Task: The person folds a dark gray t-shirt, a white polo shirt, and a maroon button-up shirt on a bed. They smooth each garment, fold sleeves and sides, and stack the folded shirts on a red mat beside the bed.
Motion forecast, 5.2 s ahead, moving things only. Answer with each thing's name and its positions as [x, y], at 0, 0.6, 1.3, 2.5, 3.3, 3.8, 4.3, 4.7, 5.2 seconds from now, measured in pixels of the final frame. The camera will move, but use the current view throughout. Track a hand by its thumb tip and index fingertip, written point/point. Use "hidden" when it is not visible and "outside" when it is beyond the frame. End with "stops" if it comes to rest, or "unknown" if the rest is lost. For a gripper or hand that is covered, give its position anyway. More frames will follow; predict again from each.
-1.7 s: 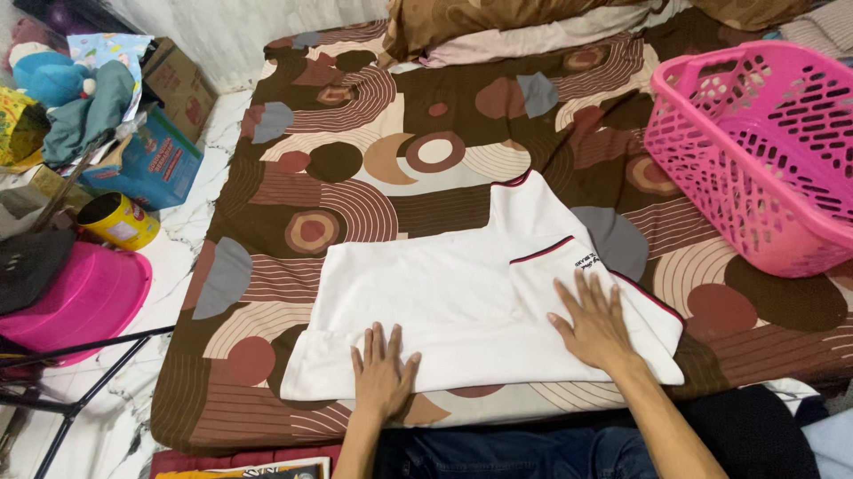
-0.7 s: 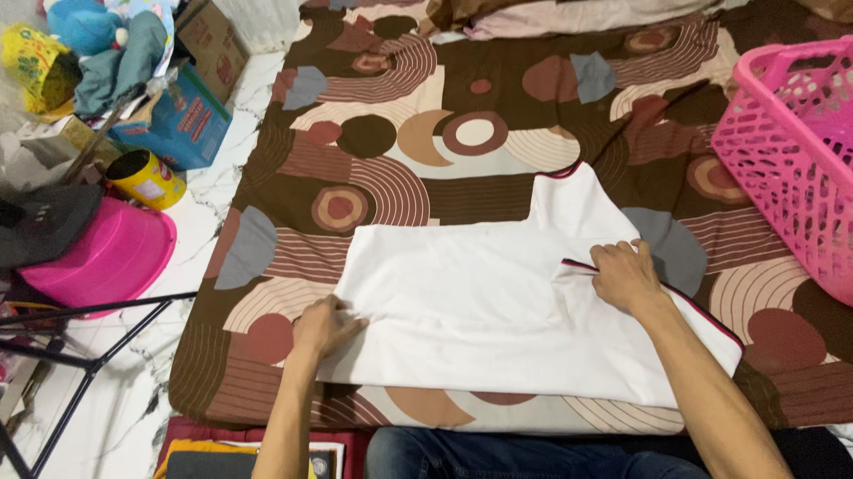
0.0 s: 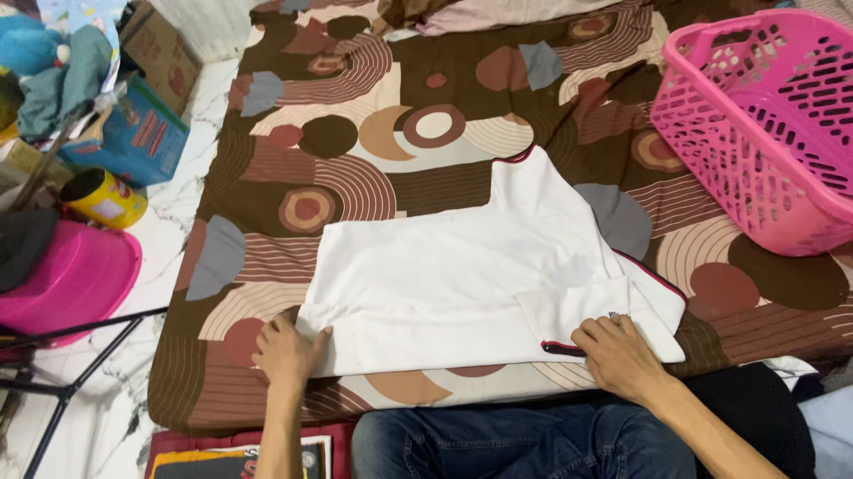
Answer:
white polo shirt: [486, 286] [481, 281] [484, 291] [485, 285] [472, 291] [473, 279] [489, 304] stops
left hand: [331, 330]/[281, 313] [551, 337]/[536, 299] [374, 293]/[348, 272] [365, 268]/[343, 238] [313, 238]/[306, 225] [301, 228]/[292, 225] [307, 282]/[294, 263] [311, 319]/[303, 305] [369, 308]/[363, 289]
right hand: [587, 354]/[573, 336] [562, 324]/[567, 292] [674, 289]/[681, 290] [617, 220]/[630, 214] [520, 179]/[510, 157] [607, 192]/[598, 177] [584, 303]/[598, 298] [587, 335]/[593, 319] [523, 275]/[535, 279]

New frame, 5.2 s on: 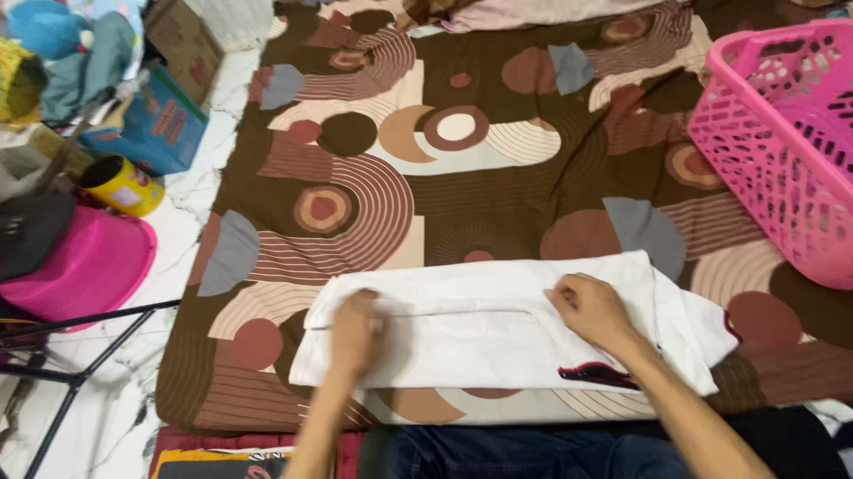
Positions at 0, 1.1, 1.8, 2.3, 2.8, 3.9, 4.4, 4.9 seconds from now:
white polo shirt: [507, 326] [500, 326] [499, 331] [499, 333] [500, 329] [498, 336] [506, 335] [489, 337]
left hand: [381, 319]/[376, 299] [540, 352]/[539, 323] [561, 371]/[553, 342] [548, 351]/[549, 331] [558, 387]/[567, 351] [540, 287]/[532, 299] [303, 294]/[292, 302] [292, 275]/[298, 281]
right hand: [547, 294]/[558, 298] [645, 347]/[645, 338] [574, 346]/[572, 341] outside [649, 397]/[626, 363] [600, 263]/[619, 267] [497, 277]/[502, 260] [397, 295]/[402, 278]

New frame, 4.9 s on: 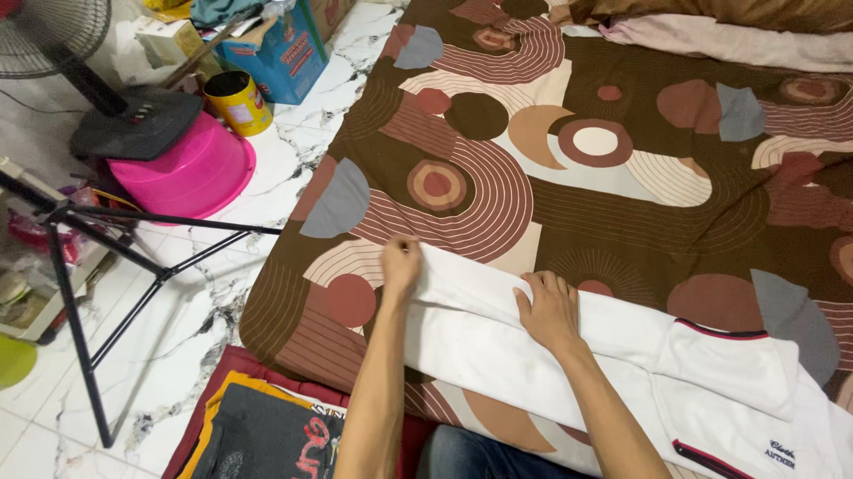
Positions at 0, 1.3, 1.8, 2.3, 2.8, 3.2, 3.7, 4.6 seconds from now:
white polo shirt: [606, 366] [601, 354] [582, 311] [586, 309] [583, 310] [647, 324] [675, 318] [661, 335]
left hand: [418, 235]/[418, 242] [442, 262]/[430, 264] [414, 239]/[389, 242] [409, 260]/[391, 261] [408, 253]/[393, 251] [517, 247]/[502, 233] [649, 381]/[634, 311] [578, 316]/[546, 296]
right hand: [517, 289]/[524, 274] [762, 366]/[773, 366] [733, 305]/[766, 287] [657, 321]/[650, 297] [619, 325]/[633, 290] [570, 266]/[557, 253] [674, 271]/[668, 273] [741, 338]/[751, 324]

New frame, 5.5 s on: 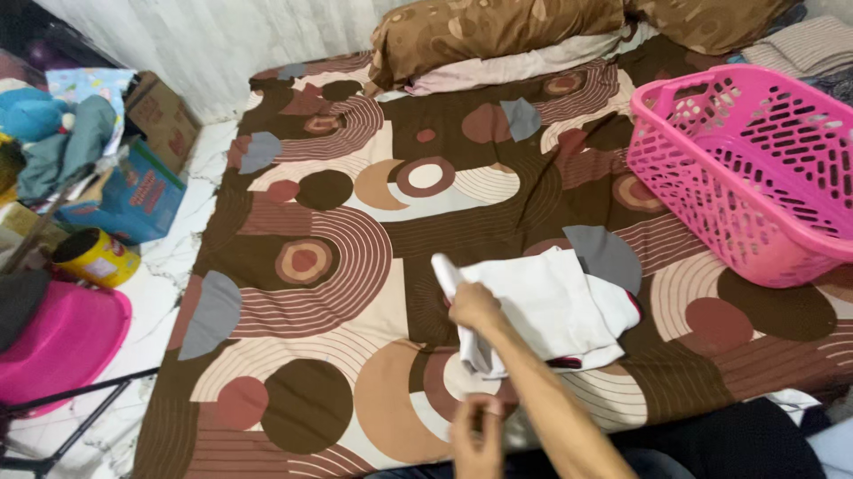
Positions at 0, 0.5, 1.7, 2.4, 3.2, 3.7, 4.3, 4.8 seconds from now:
white polo shirt: [540, 313] [491, 300] [478, 366] [481, 367] [469, 369] [467, 372] [477, 368] [480, 369]
left hand: [494, 402]/[498, 404] [451, 316]/[475, 307] [400, 344]/[388, 324] [378, 347]/[367, 353] [361, 412]/[354, 377] [357, 410]/[347, 402] [353, 390]/[349, 382] [363, 391]/[363, 381]
right hand: [455, 304]/[460, 300] [557, 280]/[537, 287] [452, 346]/[454, 337] [442, 369]/[436, 364] [414, 367]/[406, 359] [433, 400]/[427, 397] [418, 421]/[418, 397] [369, 329]/[368, 319]

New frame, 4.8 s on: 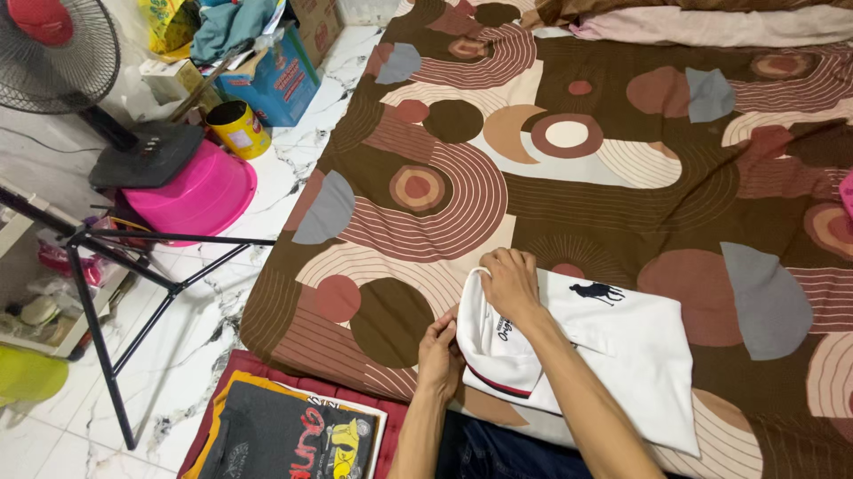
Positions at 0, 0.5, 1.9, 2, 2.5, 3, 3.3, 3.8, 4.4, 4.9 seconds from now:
white polo shirt: [580, 353] [582, 350] [581, 341] [583, 344] [580, 346] [585, 345] [584, 347] [577, 348] [600, 346] [599, 351]
left hand: [451, 325]/[452, 316] [452, 335]/[475, 316] [510, 342]/[500, 330] [525, 340]/[508, 325] [532, 327]/[521, 324] [530, 326]/[522, 324] [540, 326]/[532, 297] [563, 343]/[538, 298] [537, 335]/[516, 299] [684, 478]/[695, 465]
right hand: [480, 272]/[481, 262] [505, 369]/[512, 359] [566, 337]/[570, 326] [567, 335]/[566, 325] [566, 338]/[565, 331] [553, 342]/[545, 333] [606, 330]/[599, 309] [616, 347]/[632, 315] [700, 377]/[701, 325] [704, 363]/[647, 329]

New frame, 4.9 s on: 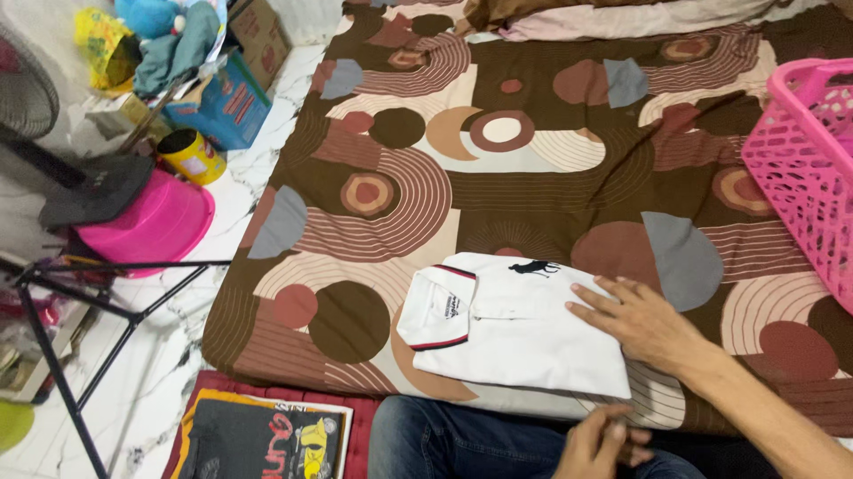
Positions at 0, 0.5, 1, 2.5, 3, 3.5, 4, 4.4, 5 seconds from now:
white polo shirt: [517, 323] [487, 354] [357, 386] [262, 464] [236, 469] outside hidden hidden hidden
left hand: [616, 430]/[627, 417] [534, 339]/[553, 329] [369, 360]/[391, 345] outside [264, 428]/[218, 421] [271, 400]/[232, 384] [637, 395]/[637, 350] outside outside
right hand: [613, 321]/[562, 298] [613, 404]/[549, 358] [441, 363]/[441, 335] [326, 438]/[334, 436] outside/[288, 440] [365, 404]/[364, 376] [742, 478]/[751, 446] outside unknown

